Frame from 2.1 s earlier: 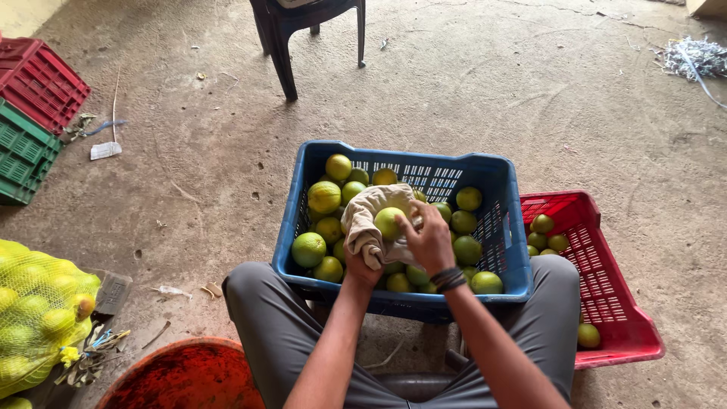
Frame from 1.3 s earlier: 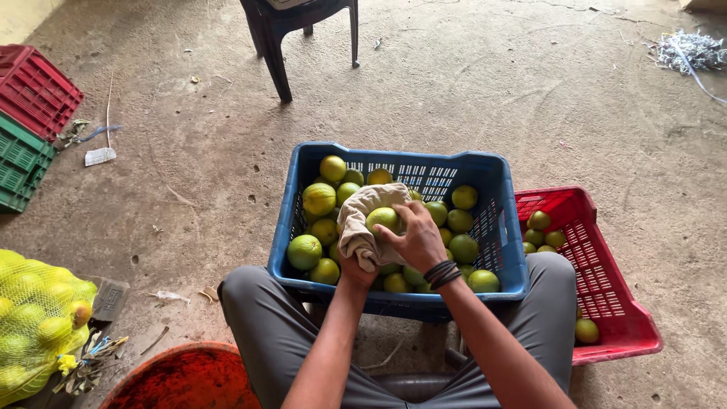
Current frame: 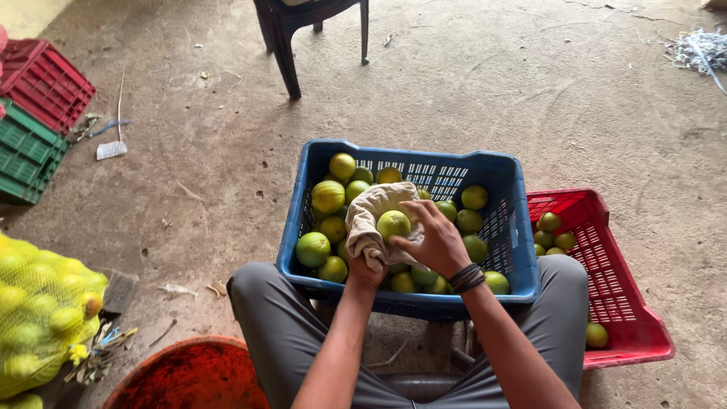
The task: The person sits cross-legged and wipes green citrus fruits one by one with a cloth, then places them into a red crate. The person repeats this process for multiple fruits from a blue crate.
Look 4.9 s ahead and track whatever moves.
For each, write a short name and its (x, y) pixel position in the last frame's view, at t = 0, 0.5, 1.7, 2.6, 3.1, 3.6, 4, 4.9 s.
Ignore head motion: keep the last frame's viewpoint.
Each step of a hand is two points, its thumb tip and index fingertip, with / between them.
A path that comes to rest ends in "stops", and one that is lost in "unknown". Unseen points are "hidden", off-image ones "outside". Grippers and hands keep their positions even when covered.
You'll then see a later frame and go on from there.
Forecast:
green citrus fruit: (393, 226) (397, 229) (390, 226) (404, 231) (392, 230) (394, 228) (393, 233) (391, 245)
left hand: (358, 223)/(377, 215) (356, 218)/(375, 209) (357, 226)/(371, 218) (359, 221)/(375, 215) (358, 225)/(372, 216) (371, 232)/(375, 222) (367, 231)/(374, 222) (350, 222)/(358, 222)
right hand: (391, 241)/(402, 203) (395, 235)/(408, 202) (394, 226)/(410, 213) (403, 223)/(417, 227) (391, 250)/(389, 211) (393, 235)/(403, 212) (396, 231)/(403, 226) (398, 238)/(408, 222)

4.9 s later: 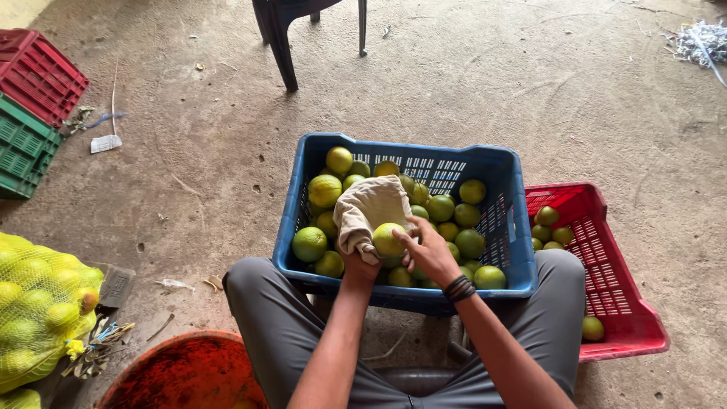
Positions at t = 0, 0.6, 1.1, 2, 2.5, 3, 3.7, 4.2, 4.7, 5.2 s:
green citrus fruit: (389, 240) (385, 243) (386, 248) (599, 236) hidden hidden hidden hidden hidden hidden
green citrus fruit: hidden hidden hidden (415, 219) (415, 219) (418, 218) (396, 216) (387, 224) (388, 230) (391, 222)
right hand: (396, 233)/(405, 216) (382, 253)/(385, 222) (380, 243)/(388, 222) (592, 217)/(603, 218) (560, 205)/(557, 199) (401, 231)/(407, 200) (407, 222)/(405, 198) (389, 244)/(394, 210) (395, 245)/(392, 214) (382, 238)/(402, 209)

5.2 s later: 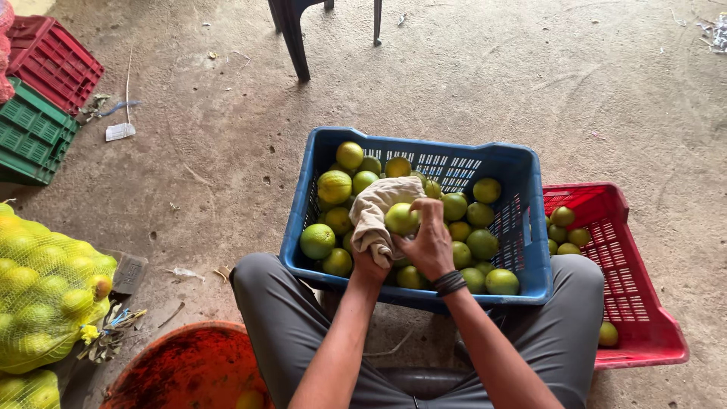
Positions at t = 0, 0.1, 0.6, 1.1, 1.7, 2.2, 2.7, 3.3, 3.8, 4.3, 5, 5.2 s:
green citrus fruit: (401, 219) (394, 223) (396, 222) (397, 225) (395, 224) (397, 228) (395, 219) (393, 218) (397, 228) stops
left hand: (364, 213)/(374, 216) (362, 215)/(375, 213) (361, 216)/(374, 213) (362, 218)/(381, 211) (367, 216)/(363, 218) (386, 232)/(378, 227) (361, 210)/(371, 212) (359, 214)/(370, 211) (365, 214)/(374, 213) (363, 218)/(369, 213) (372, 219)/(378, 209) (372, 219)/(379, 209)
right hand: (391, 236)/(413, 207) (390, 241)/(406, 215) (396, 244)/(387, 219) (397, 246)/(389, 220) (399, 243)/(403, 207) (400, 239)/(403, 211) (392, 239)/(393, 200) (390, 242)/(391, 207) (400, 247)/(405, 211) (395, 249)/(398, 212) (397, 237)/(401, 207) (399, 248)/(401, 216)

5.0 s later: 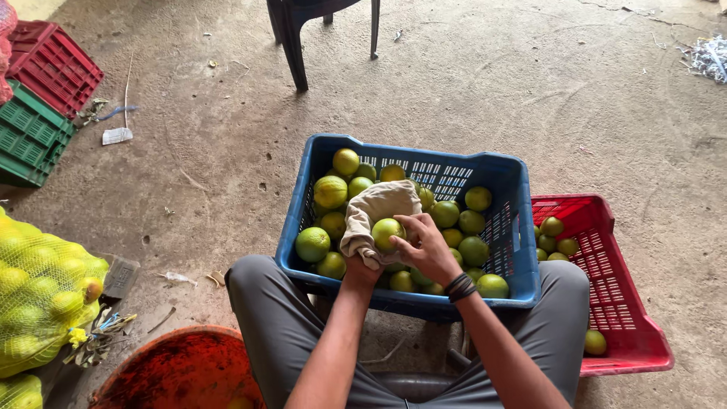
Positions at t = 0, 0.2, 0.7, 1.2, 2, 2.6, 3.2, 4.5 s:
green citrus fruit: (387, 235) (387, 239) (390, 236) (386, 232) (394, 229) (392, 234) (390, 236) (406, 239)
right hand: (390, 243)/(395, 214) (392, 254)/(395, 222) (395, 257)/(388, 221) (383, 251)/(389, 229) (395, 248)/(392, 210) (391, 254)/(387, 217) (389, 255)/(396, 219) (410, 256)/(407, 226)

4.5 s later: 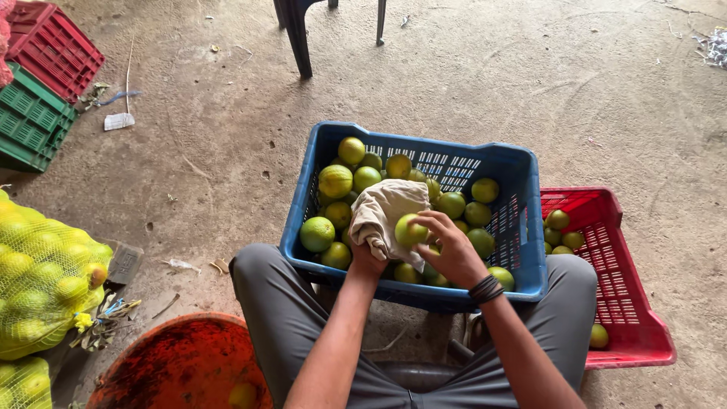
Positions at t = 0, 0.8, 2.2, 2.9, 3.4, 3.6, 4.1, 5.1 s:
green citrus fruit: (411, 231) (399, 228) (396, 225) (401, 232) (401, 231) (398, 231) (399, 231) (429, 222)
left hand: (360, 210)/(383, 199) (360, 207)/(377, 200) (367, 207)/(378, 195) (369, 208)/(380, 196) (382, 222)/(378, 204) (384, 222)/(379, 205) (387, 226)/(381, 212) unknown
right hand: (414, 248)/(412, 217) (404, 245)/(404, 218) (398, 233)/(411, 212) (391, 235)/(411, 218) (406, 224)/(414, 215) (399, 237)/(404, 216) (405, 232)/(416, 219) (421, 240)/(432, 202)

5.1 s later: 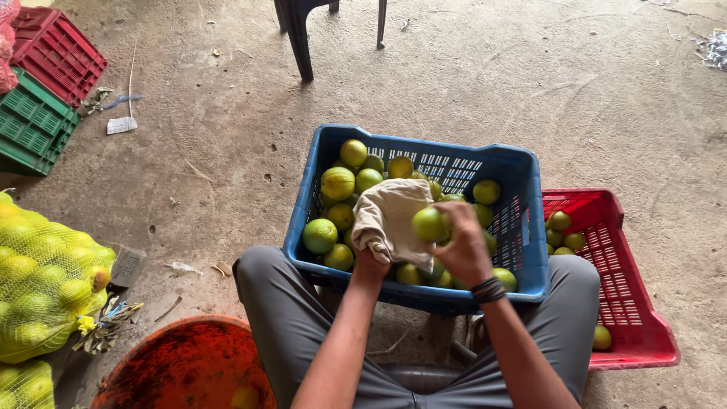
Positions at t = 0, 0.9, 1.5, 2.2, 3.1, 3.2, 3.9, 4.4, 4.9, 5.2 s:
green citrus fruit: hidden (437, 231) (433, 232) (394, 229) (390, 221) (390, 221) (393, 228) (392, 222) (396, 229) (399, 231)
right hand: (423, 242)/(434, 204) (524, 191)/(530, 184) (418, 241)/(427, 224) (398, 248)/(398, 213) (395, 229)/(402, 214) (397, 221)/(403, 221) (394, 225)/(412, 232) (396, 228)/(405, 211) (392, 245)/(401, 214) (398, 230)/(414, 212)

